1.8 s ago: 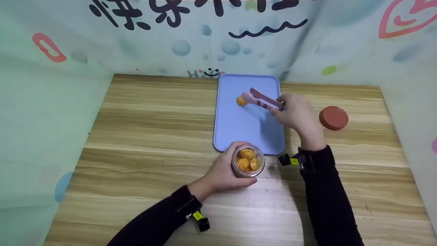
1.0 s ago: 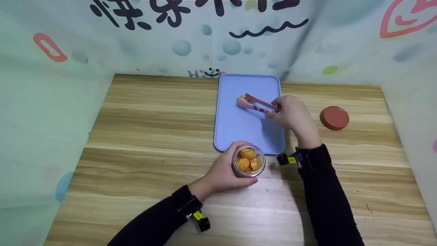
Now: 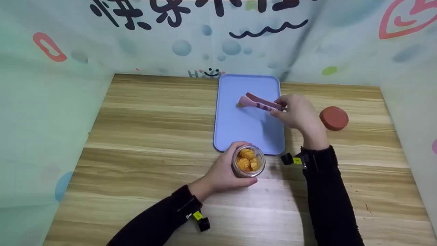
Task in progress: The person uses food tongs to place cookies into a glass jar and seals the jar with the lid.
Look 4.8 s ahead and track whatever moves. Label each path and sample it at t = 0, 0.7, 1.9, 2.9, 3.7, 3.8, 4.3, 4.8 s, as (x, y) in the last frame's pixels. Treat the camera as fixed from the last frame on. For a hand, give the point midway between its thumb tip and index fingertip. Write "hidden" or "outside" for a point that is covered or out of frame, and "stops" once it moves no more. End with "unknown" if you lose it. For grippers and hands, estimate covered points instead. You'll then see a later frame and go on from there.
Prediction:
pink food tongs: (265, 104) (270, 99) (293, 158) (282, 156) (298, 98) (299, 96) (270, 108) (263, 116)
orange swirl cookie: (241, 103) (241, 96) (253, 163) hidden hidden hidden hidden hidden
right hand: (271, 105) (277, 102) (302, 158) (291, 156) (300, 104) (300, 98) (270, 110) (263, 112)

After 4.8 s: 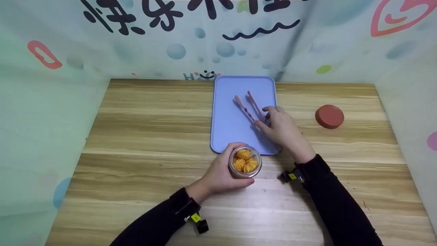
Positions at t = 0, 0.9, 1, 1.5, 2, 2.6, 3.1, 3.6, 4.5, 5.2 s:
round red-brown jar lid: (329, 116) (329, 116) (328, 116) (325, 111) (269, 136) (247, 163) (245, 162) (244, 161) (246, 165) (246, 164)
right hand: (259, 112) (324, 97) (323, 99) (318, 99) (264, 133) (239, 163) (236, 164) (237, 158) (240, 162) (243, 159)

